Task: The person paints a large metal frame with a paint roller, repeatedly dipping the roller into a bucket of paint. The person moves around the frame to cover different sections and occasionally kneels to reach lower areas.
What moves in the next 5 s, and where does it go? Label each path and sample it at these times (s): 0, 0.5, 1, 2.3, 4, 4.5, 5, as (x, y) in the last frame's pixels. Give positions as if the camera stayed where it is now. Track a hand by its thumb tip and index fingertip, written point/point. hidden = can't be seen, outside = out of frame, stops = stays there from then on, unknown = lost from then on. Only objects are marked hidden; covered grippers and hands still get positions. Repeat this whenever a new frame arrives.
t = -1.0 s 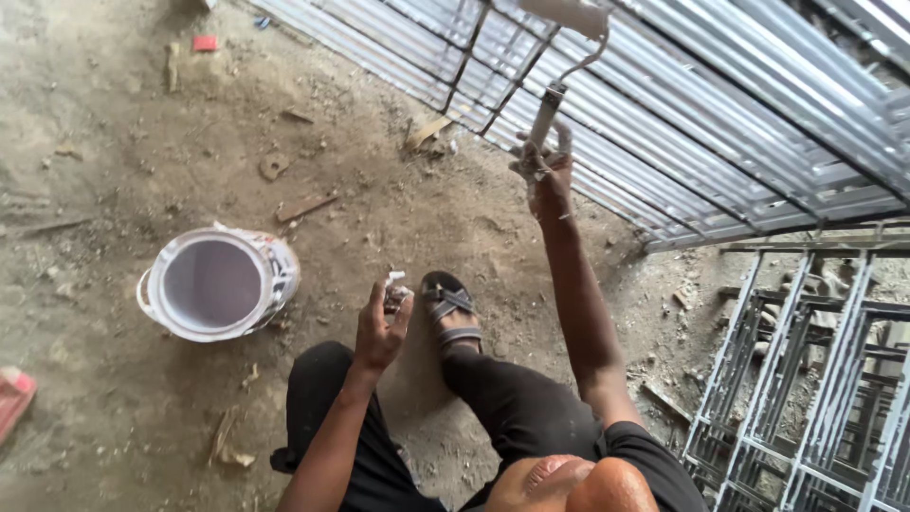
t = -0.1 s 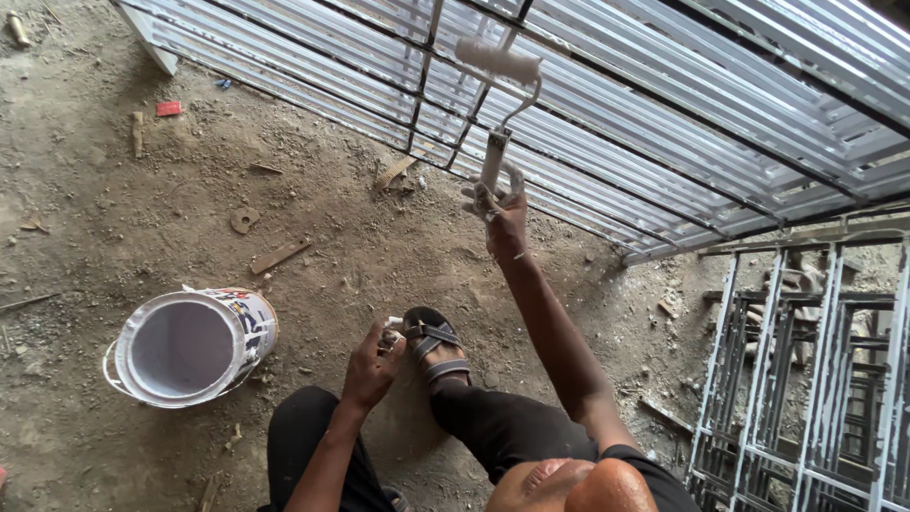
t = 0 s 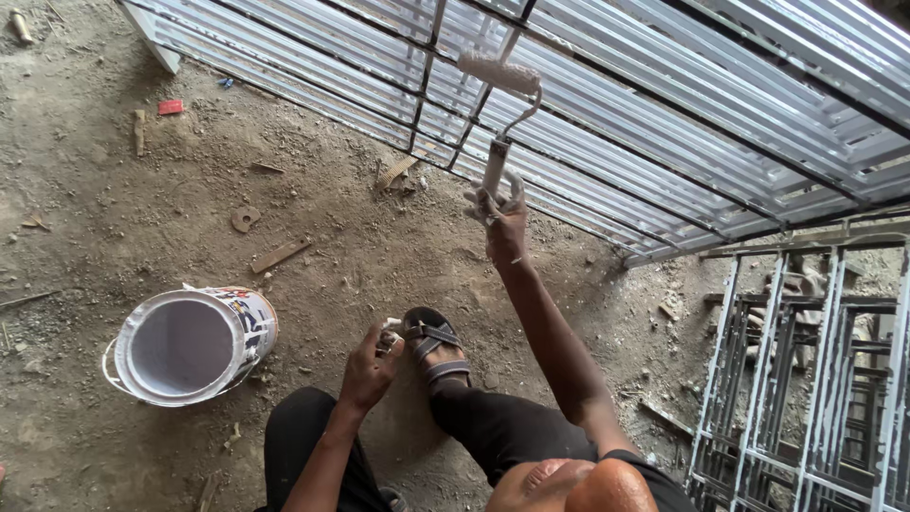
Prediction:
paint roller: (503, 135) (541, 158) (524, 154) (735, 326) hidden hidden outside
left hand: (401, 341)/(392, 322) (390, 346)/(382, 327) (392, 351)/(385, 332) (413, 366)/(411, 346) (425, 367)/(425, 347) (425, 334)/(426, 319) (308, 351)/(304, 333)
right hand: (480, 189)/(500, 165) (517, 213)/(540, 192) (532, 209)/(541, 185) (720, 366)/(710, 359) unknown

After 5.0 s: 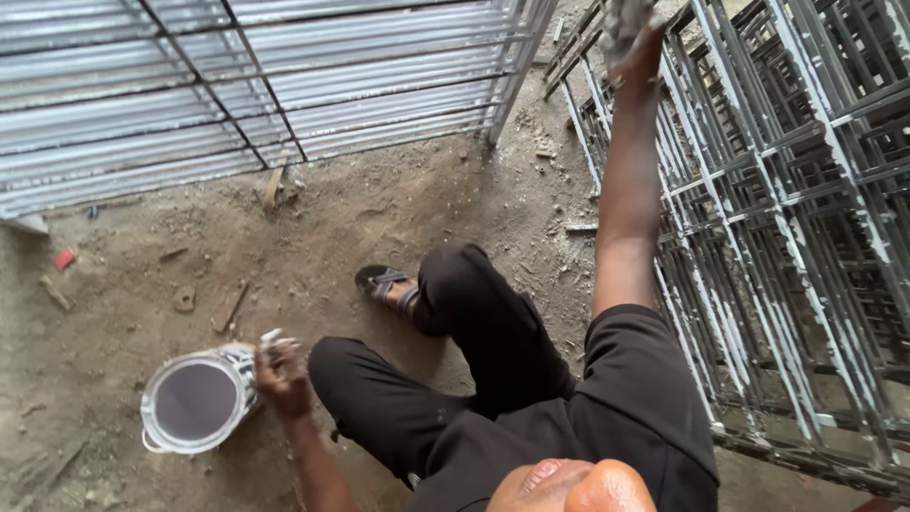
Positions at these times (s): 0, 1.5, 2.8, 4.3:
left hand: (286, 343)/(277, 336) (464, 231)/(460, 204) (438, 256)/(438, 252) (430, 263)/(419, 252)
right hand: outside/(621, 5) outside unknown

